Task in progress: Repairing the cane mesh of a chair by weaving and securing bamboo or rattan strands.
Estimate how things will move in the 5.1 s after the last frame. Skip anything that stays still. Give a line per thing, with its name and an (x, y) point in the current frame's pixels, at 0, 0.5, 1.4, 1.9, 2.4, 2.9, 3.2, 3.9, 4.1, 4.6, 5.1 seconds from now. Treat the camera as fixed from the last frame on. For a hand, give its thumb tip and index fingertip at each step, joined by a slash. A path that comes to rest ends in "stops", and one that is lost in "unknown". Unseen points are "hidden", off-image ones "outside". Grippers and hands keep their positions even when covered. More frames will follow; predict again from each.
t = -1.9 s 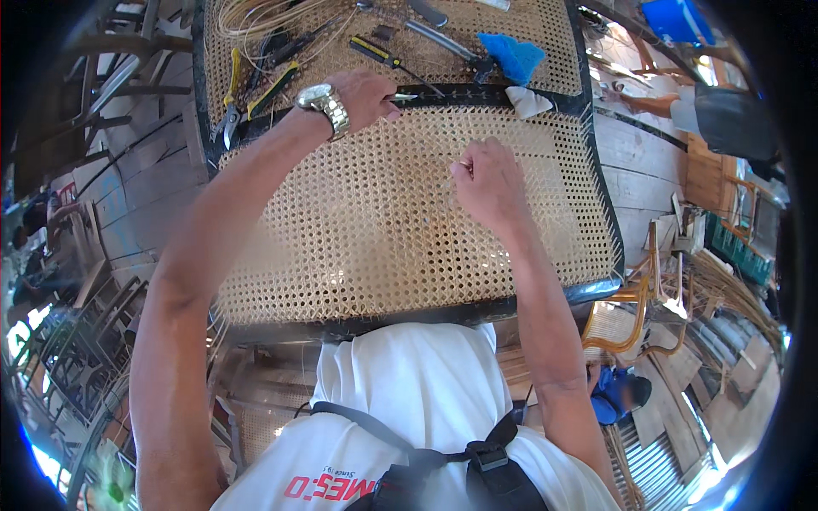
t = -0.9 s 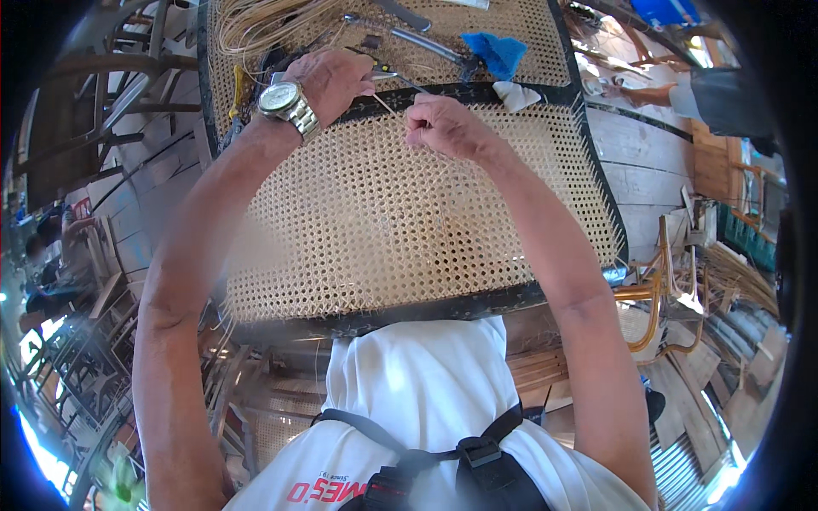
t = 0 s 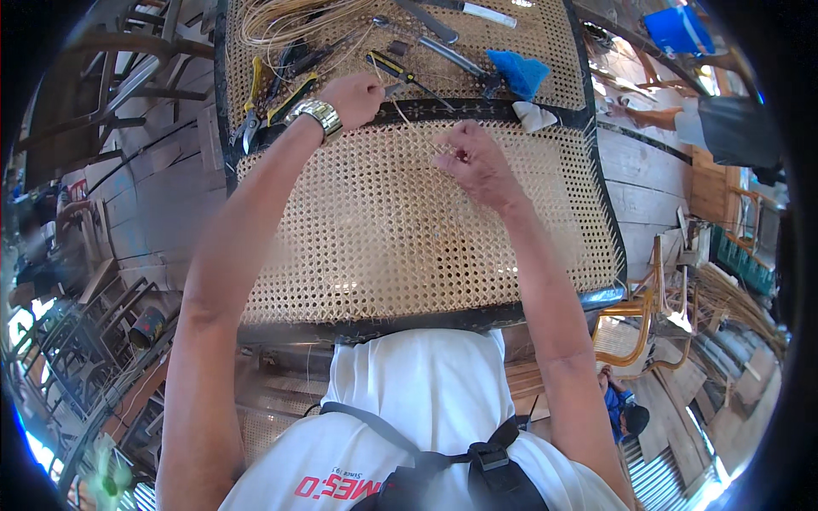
small metal knife blade: (390, 89) (420, 147) (426, 151) (429, 153) (355, 36) (417, 144) (399, 122) (352, 70) (337, 55) (408, 133) hidden
thin rattan strand: (403, 115) (444, 154) (450, 157) (436, 154) (393, 90) (433, 142) (440, 146) (428, 148) (373, 101) (425, 136) (433, 136)
left hand: (382, 93)/(372, 103) (415, 141)/(407, 141) (422, 151)/(416, 153) (438, 146)/(405, 157) (351, 54)/(324, 53) (407, 141)/(395, 140) (409, 140)/(404, 135) (417, 134)/(384, 141) (335, 67)/(307, 70) (389, 133)/(386, 132) (402, 144)/(403, 137)
right hand: (441, 147)/(445, 131) (468, 152)/(471, 155) (469, 151)/(469, 151) (448, 159)/(455, 157) (412, 114)/(414, 117) (447, 138)/(453, 144) (450, 145)/(454, 146) (447, 144)/(447, 139) (421, 128)/(427, 125) (439, 132)/(449, 137) (443, 131)/(452, 134)

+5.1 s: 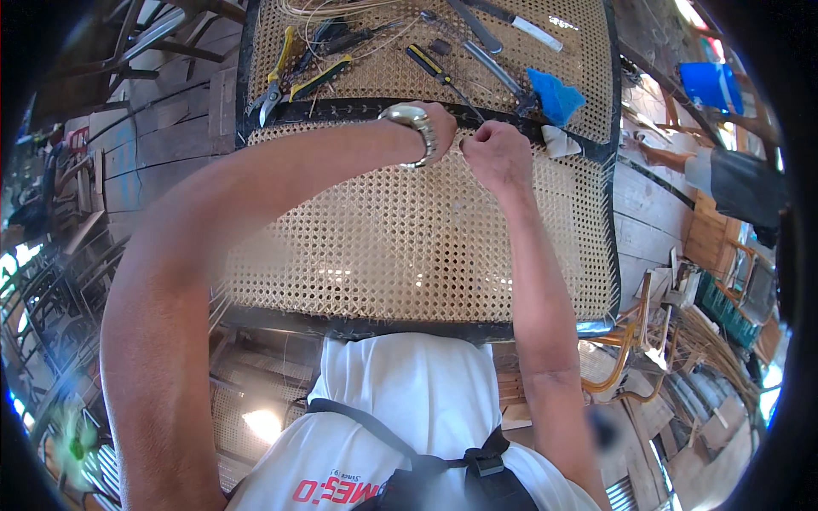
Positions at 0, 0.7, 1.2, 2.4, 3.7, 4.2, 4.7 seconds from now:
thin rattan strand: (459, 143) (417, 113) (445, 130) (410, 109) (438, 131) (431, 129) (431, 132)
left hand: (426, 145)/(428, 137) (393, 83)/(366, 75) (420, 120)/(404, 114) (386, 72)/(360, 63) (421, 125)/(413, 122) (418, 124)/(414, 125) (436, 127)/(409, 129)
right hand: (470, 140)/(479, 144) (466, 151)/(469, 148) (461, 127)/(473, 136) (449, 142)/(456, 137) (455, 132)/(458, 135) (443, 131)/(449, 134) (445, 136)/(449, 140)

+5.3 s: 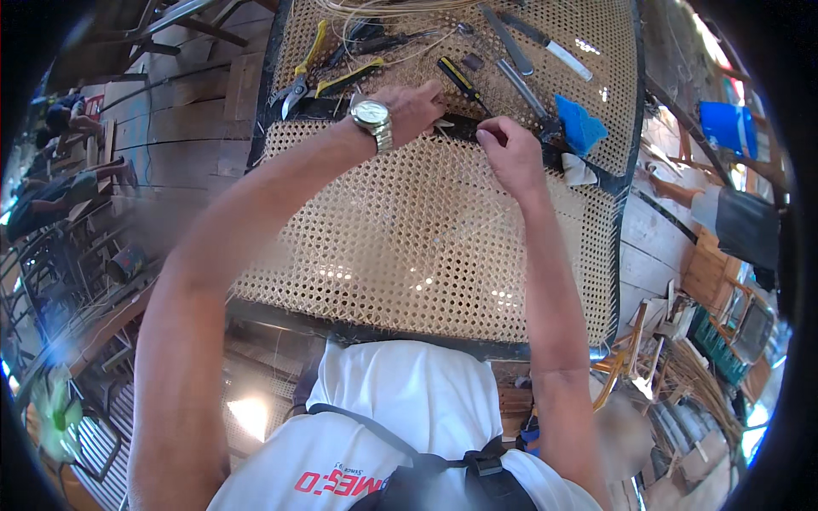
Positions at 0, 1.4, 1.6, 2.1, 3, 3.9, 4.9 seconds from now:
yellow-handled pruning shears: (307, 78) (307, 78) (307, 78) (307, 78) (276, 27) (534, 217) (513, 155)
small metal knife blade: (444, 124) (487, 246) (463, 244) (414, 271) hidden (475, 248) hidden
thin rattan strand: (460, 138) (435, 123) (435, 123) (435, 123) (435, 123) (435, 123) (448, 136)
left hand: (433, 128)/(429, 114) (469, 242)/(468, 221) (461, 253)/(449, 238) (419, 275)/(409, 263) (292, 50)/(285, 47) (497, 269)/(472, 267) (441, 123)/(426, 122)
right hand: (481, 135)/(484, 127) (523, 268)/(549, 241) (568, 190)/(592, 173) (497, 117)/(508, 107) (485, 111)/(488, 113) (555, 229)/(526, 187) (486, 152)/(502, 169)

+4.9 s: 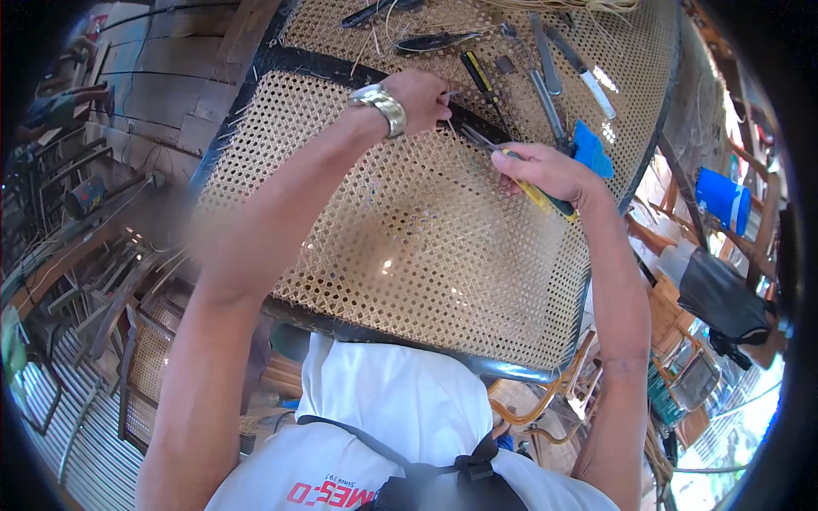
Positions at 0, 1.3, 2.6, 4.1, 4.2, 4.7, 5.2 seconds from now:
yellow-handled pruning shears: (514, 166) (534, 202) stops
black and yellow screwdriver: (486, 89) (486, 89) (486, 89) (486, 89) (486, 89) (486, 89) (481, 70)
small metal knife blade: hidden (449, 112) hidden hidden hidden hidden (387, 167)
left hand: (447, 114)/(431, 108) (442, 122)/(446, 113) (398, 101)/(376, 99) (359, 62)/(339, 71) (352, 72)/(331, 81) (382, 84)/(363, 89) (452, 183)/(460, 155)
right hand: (492, 157)/(499, 177) (461, 150)/(467, 132) (464, 140)/(469, 134) (466, 128)/(476, 128) (468, 128)/(479, 129) (466, 117)/(487, 113) (481, 90)/(502, 70)

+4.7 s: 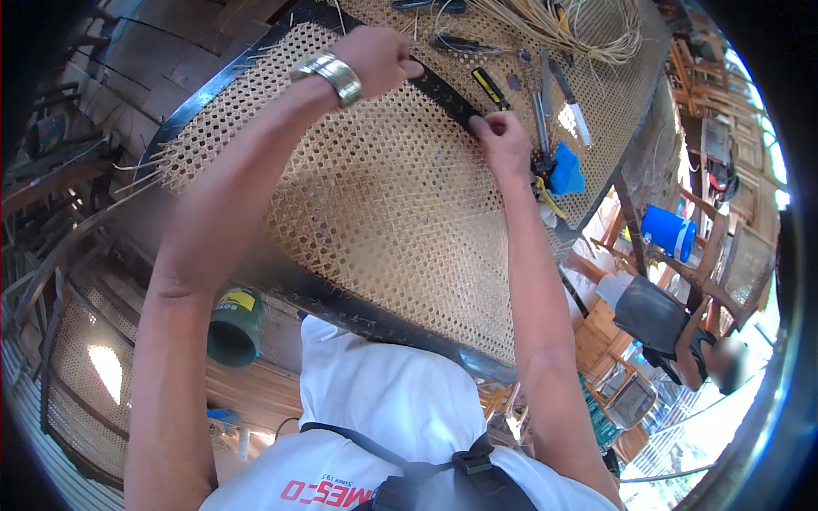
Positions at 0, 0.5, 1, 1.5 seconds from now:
black and yellow screwdriver: (496, 97) (497, 82) (529, 116) (510, 122)
small metal knife blade: hidden (389, 148) (404, 166) (415, 181)
left hand: (419, 65)/(395, 66) (450, 174)/(460, 151) (457, 178)/(466, 148) (473, 178)/(468, 161)
right hand: (471, 120)/(486, 122) (490, 99)/(511, 88) (511, 108)/(508, 107) (490, 118)/(494, 117)

